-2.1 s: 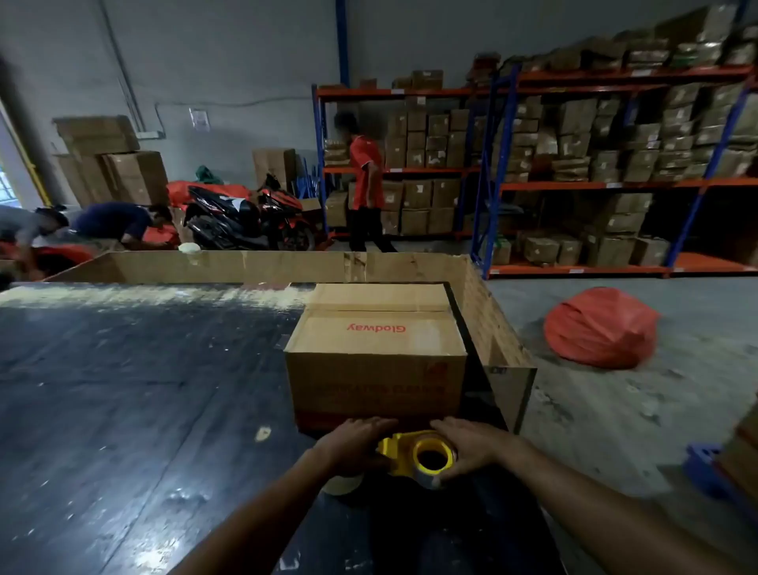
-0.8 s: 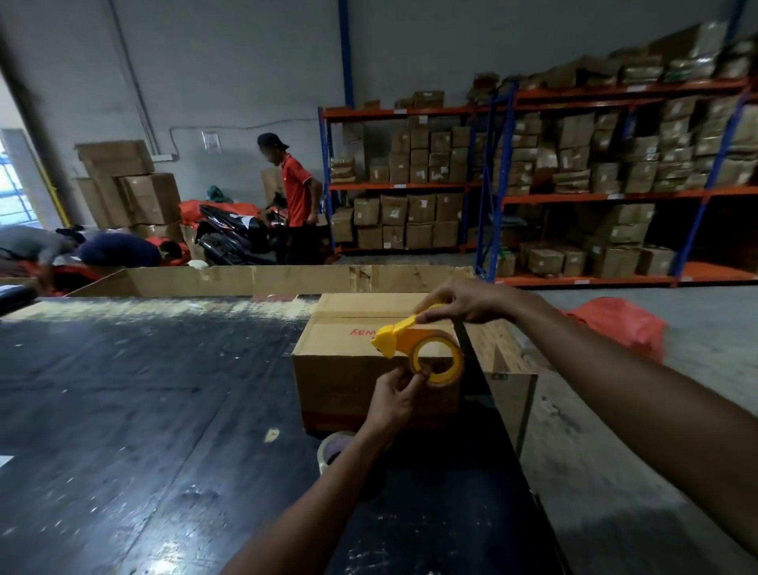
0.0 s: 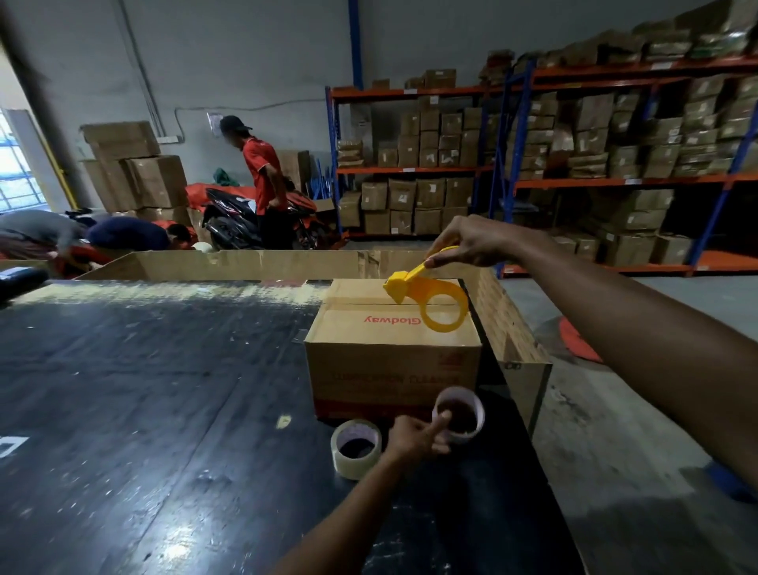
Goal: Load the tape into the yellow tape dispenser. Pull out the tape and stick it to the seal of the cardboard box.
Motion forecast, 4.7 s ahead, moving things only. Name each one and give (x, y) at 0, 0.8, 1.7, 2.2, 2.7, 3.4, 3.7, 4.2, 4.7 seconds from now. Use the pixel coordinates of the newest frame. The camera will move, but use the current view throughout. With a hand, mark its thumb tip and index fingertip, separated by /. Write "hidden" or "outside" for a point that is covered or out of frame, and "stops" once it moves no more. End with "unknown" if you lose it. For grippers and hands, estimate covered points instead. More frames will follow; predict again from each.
yellow tape dispenser: (428, 296) (409, 318) (384, 316) (366, 301) (383, 295) (402, 303) (409, 300) (461, 301) (469, 294)
empty white tape core: (458, 414) (456, 452) stops
roll of clear packing tape: (355, 448) (355, 448) (394, 344) (380, 322) (394, 315) (418, 323) (425, 320) (480, 319) (487, 308)
left hand: (450, 419)/(444, 445) (397, 444)/(343, 407) (428, 365)/(359, 314) (409, 337)/(356, 312) (436, 329)/(360, 292) (373, 319)/(373, 312) (373, 311)/(373, 306) (384, 293)/(387, 292) (420, 289)/(427, 299)
right hand: (426, 263)/(428, 263) (407, 285)/(408, 284) (384, 277)/(387, 277) (383, 258)/(381, 258) (396, 298)/(391, 282) (411, 306)/(397, 286) (419, 305)/(402, 284) (466, 301)/(438, 268) (474, 295)/(446, 257)

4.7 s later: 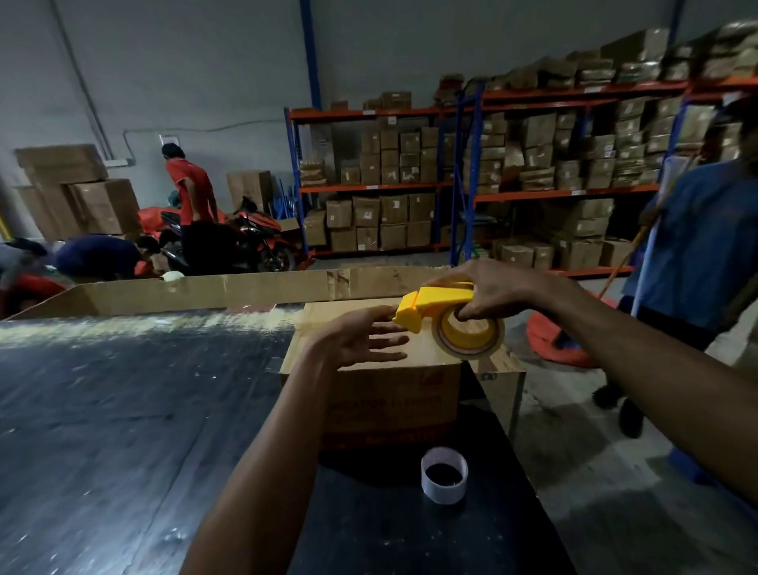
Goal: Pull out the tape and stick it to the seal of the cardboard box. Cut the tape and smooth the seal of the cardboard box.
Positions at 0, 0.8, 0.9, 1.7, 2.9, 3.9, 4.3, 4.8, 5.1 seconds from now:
yellow tape dispenser: (448, 313) (434, 300) (435, 300) (440, 300) (442, 313) (419, 332) (418, 333) (425, 349) (428, 357)
roll of clear packing tape: (468, 328) (455, 318) (456, 318) (461, 317) (463, 336) (436, 346) (436, 341) (443, 358) (446, 367)
left hand: (398, 311)/(406, 321) (386, 299)/(400, 321) (386, 300)/(398, 319) (392, 310)/(400, 323) (414, 299)/(417, 306) (417, 307)/(420, 311) (415, 330)/(422, 319) (419, 337)/(421, 316) (421, 341)/(424, 318)
right hand: (453, 315)/(422, 277) (441, 303)/(413, 267) (441, 302)/(413, 266) (446, 303)/(417, 265) (441, 321)/(440, 286) (410, 322)/(425, 314) (409, 314)/(426, 311) (414, 327)/(431, 320) (416, 337)/(433, 331)

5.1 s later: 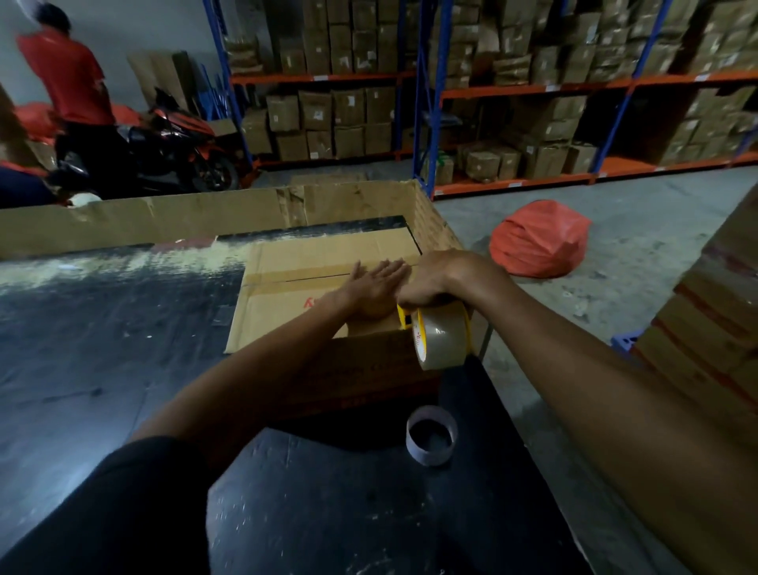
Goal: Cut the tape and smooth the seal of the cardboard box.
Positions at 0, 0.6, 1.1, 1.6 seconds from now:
yellow tape dispenser: (417, 324) (425, 377) (358, 423) (307, 443)
roll of clear packing tape: (441, 336) (454, 390) (377, 438) (325, 454)
left hand: (402, 291)/(403, 261) (413, 288)/(406, 264) (343, 287)/(347, 278) (304, 306)/(304, 284)
right hand: (402, 300)/(421, 288) (418, 347)/(444, 348) (367, 419)/(365, 400) (312, 441)/(316, 417)

